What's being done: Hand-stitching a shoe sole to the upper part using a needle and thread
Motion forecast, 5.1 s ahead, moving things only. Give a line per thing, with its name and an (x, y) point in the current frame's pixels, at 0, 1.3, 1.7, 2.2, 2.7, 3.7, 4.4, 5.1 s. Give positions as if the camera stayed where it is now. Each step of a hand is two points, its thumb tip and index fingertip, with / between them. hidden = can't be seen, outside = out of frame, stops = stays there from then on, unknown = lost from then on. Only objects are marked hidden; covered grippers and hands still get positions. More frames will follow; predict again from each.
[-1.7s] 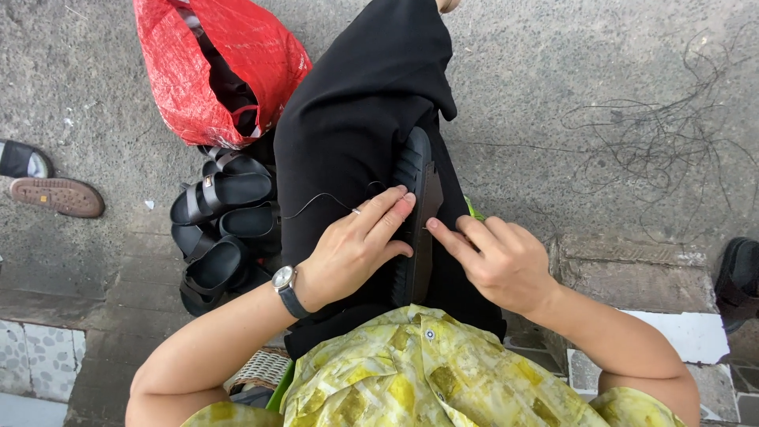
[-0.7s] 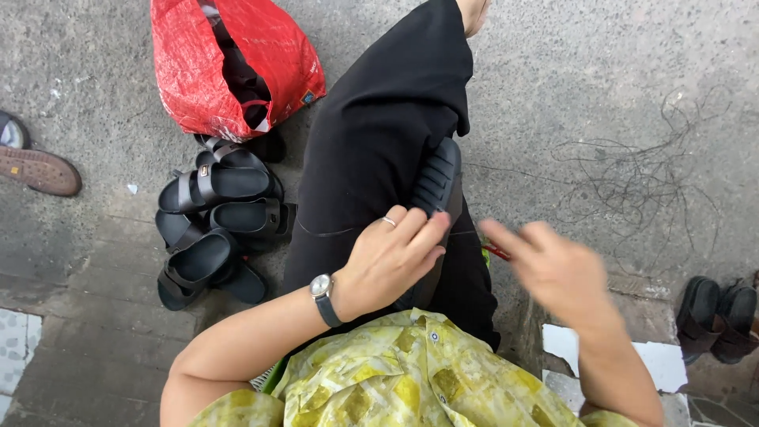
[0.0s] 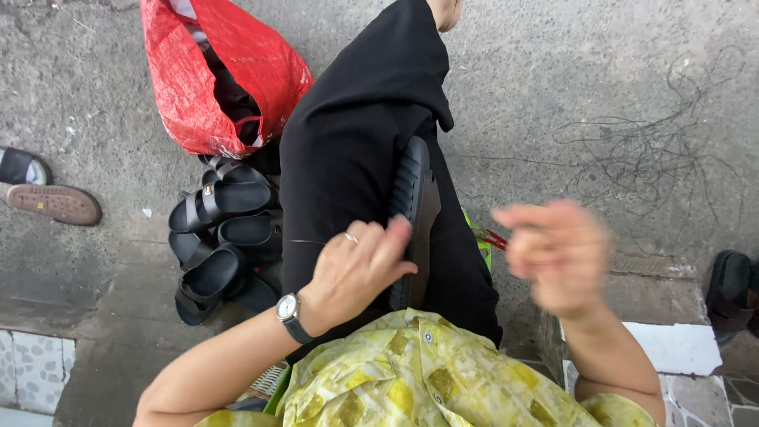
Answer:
wooden-handled stitching awl: hidden (450, 228) (429, 224) (438, 231) (448, 238) hidden hidden hidden
dark sewing thread: (308, 242) (311, 227) (309, 226) (292, 246) (309, 244) (307, 246) (307, 248) (301, 246)
left hand: (418, 259)/(402, 224) (414, 243)/(409, 200) (410, 239)/(393, 222) (403, 231)/(402, 224) (414, 252)/(410, 256) (411, 253)/(401, 262) (414, 252)/(400, 263) (411, 251)/(384, 220)
right hand: (541, 245)/(535, 208) (458, 237)/(428, 218) (433, 235)/(431, 217) (450, 245)/(430, 223) (459, 247)/(449, 230) (535, 258)/(530, 257) (523, 258)/(510, 249) (470, 258)/(477, 201)

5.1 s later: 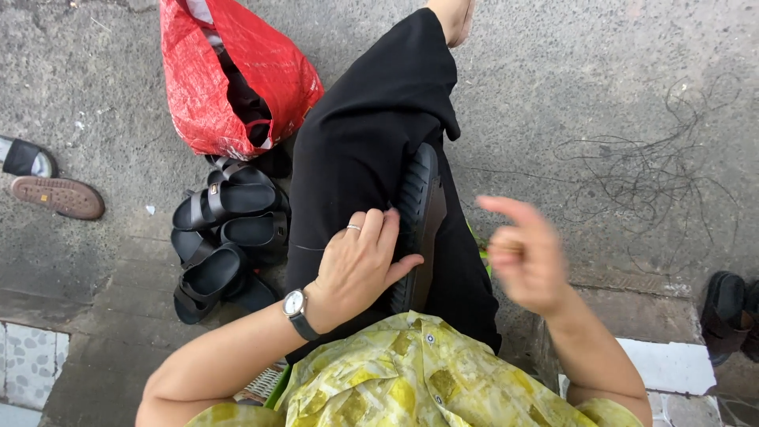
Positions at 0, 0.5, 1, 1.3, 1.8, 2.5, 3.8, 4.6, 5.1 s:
black-soled sandal with brown upper: (419, 225) (424, 223) (400, 229) (413, 182) (427, 238) (417, 232) (415, 228) (421, 210) (416, 223)
wooden-handled stitching awl: hidden (477, 245) (509, 222) (487, 252) (443, 268) (450, 242) (431, 235) (531, 253) (608, 266)
dark sewing thread: (310, 248) (324, 221) (338, 195) (338, 195) (338, 195) (333, 226) (332, 233) (334, 248) (317, 251)
left hand: (418, 255)/(393, 224) (417, 156)/(441, 178) (381, 161)/(404, 141) (400, 265)/(411, 215) (422, 265)/(407, 209) (426, 259)/(414, 198) (400, 257)/(390, 221) (423, 239)/(435, 232) (418, 260)/(414, 233)
right hand: (475, 264)/(483, 210) (448, 246)/(441, 243) (495, 225)/(490, 204) (481, 257)/(488, 218) (451, 278)/(435, 249) (461, 250)/(432, 228) (431, 247)/(436, 234) (495, 263)/(457, 243) (608, 247)/(602, 230)

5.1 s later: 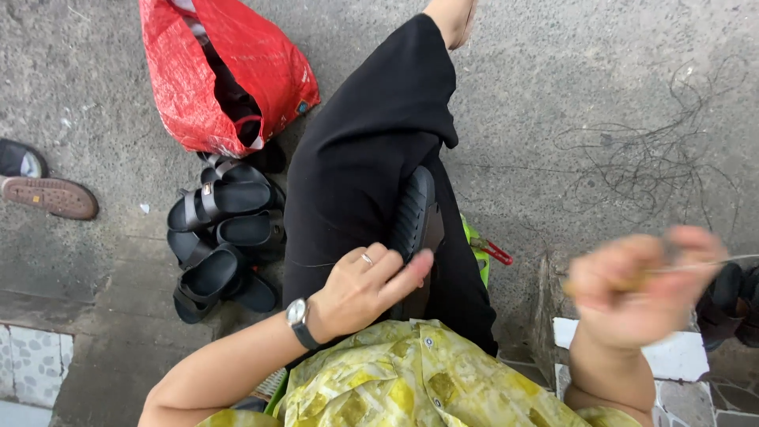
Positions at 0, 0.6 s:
wooden-handled stitching awl: (611, 285) (471, 258)
left hand: (420, 277)/(416, 252) (420, 166)/(441, 198)
right hand: (611, 264)/(606, 249) (448, 259)/(437, 251)

